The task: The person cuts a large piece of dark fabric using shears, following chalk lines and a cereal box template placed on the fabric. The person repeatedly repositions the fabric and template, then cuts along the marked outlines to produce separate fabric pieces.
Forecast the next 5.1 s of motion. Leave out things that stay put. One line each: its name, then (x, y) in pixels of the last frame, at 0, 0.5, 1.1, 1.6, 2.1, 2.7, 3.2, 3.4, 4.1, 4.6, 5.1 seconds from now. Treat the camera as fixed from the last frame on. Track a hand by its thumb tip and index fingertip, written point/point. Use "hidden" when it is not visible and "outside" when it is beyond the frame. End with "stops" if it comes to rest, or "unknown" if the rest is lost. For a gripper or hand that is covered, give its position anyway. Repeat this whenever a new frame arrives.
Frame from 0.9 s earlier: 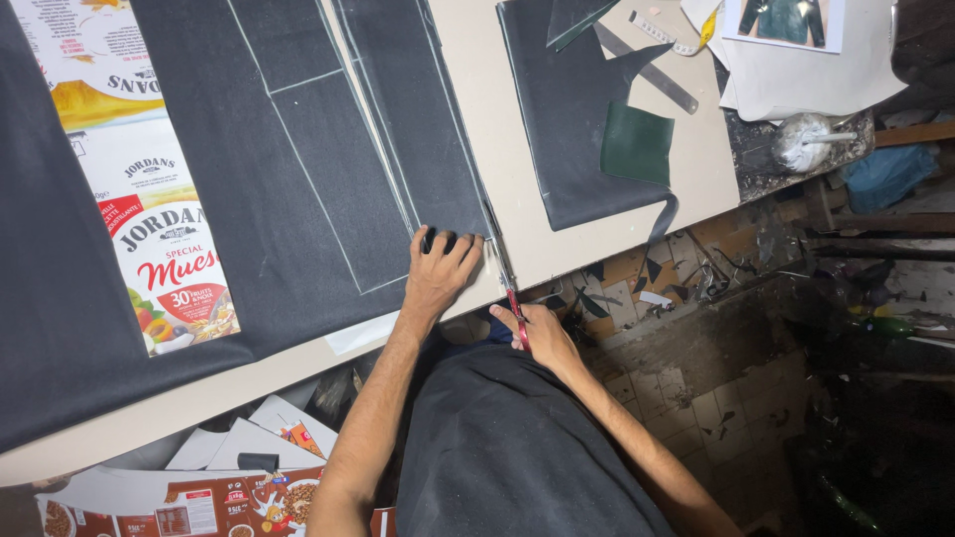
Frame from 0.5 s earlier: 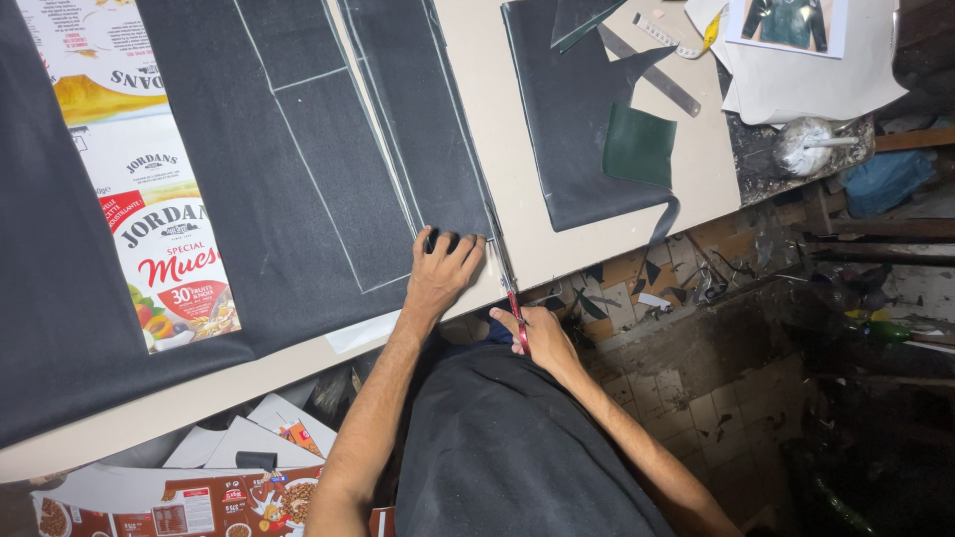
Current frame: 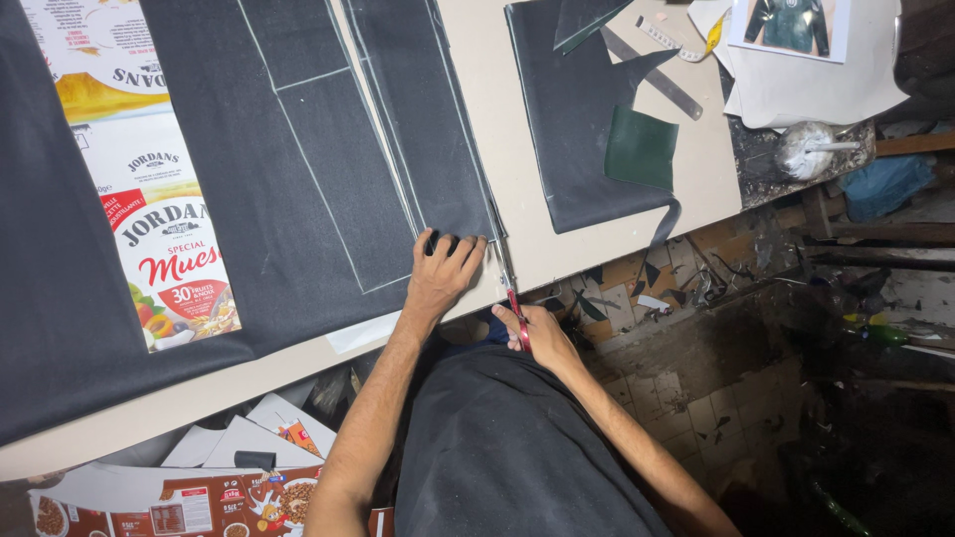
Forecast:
red-handled shears: (509, 286) (508, 277) (506, 270) (505, 268) (507, 260) (505, 254) (504, 250) (504, 249) (501, 238) (496, 231) (496, 223)
long chalk-marked dark fabric strip: (415, 112) (412, 111) (412, 113) (413, 114) (418, 113) (421, 110) (421, 108) (421, 108) (418, 100) (407, 88) (413, 85)
left hand: (470, 255)/(481, 238) (471, 253)/(481, 240) (471, 254)/(480, 240) (471, 255)/(480, 240) (473, 255)/(482, 241) (475, 255)/(482, 241) (473, 256)/(482, 241) (472, 255)/(481, 241) (468, 244)/(465, 235) (443, 231)/(438, 223) (420, 221)/(416, 216)
right hand: (498, 309)/(516, 338) (493, 299)/(498, 320) (490, 296)/(496, 312) (493, 292)/(509, 321) (490, 283)/(509, 310) (488, 274)/(506, 303) (488, 273)/(503, 301) (489, 270)/(506, 300) (484, 262)/(504, 291) (483, 254)/(500, 287) (480, 246)/(498, 276)

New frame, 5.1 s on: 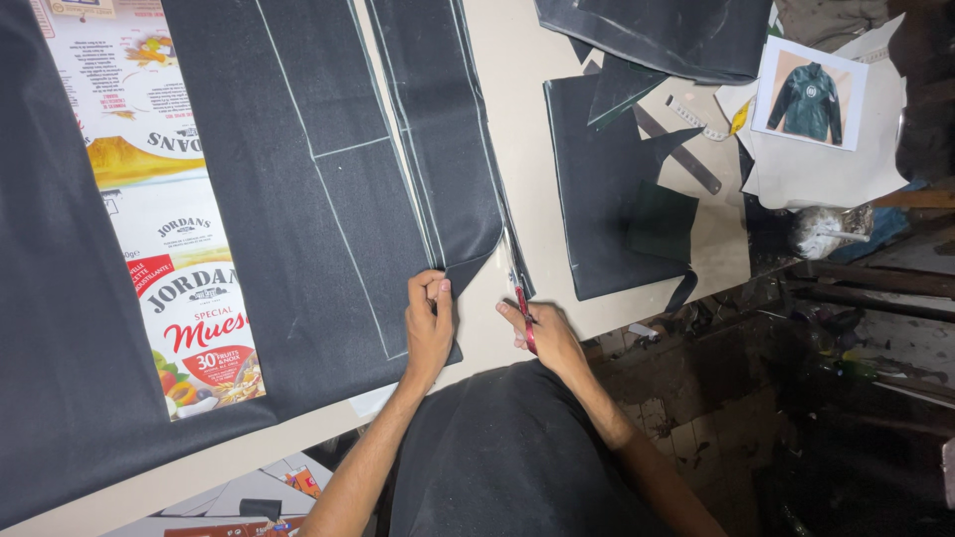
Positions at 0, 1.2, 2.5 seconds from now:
left hand: (445, 284)/(440, 277) (433, 285)/(431, 279) (448, 195)/(432, 152)

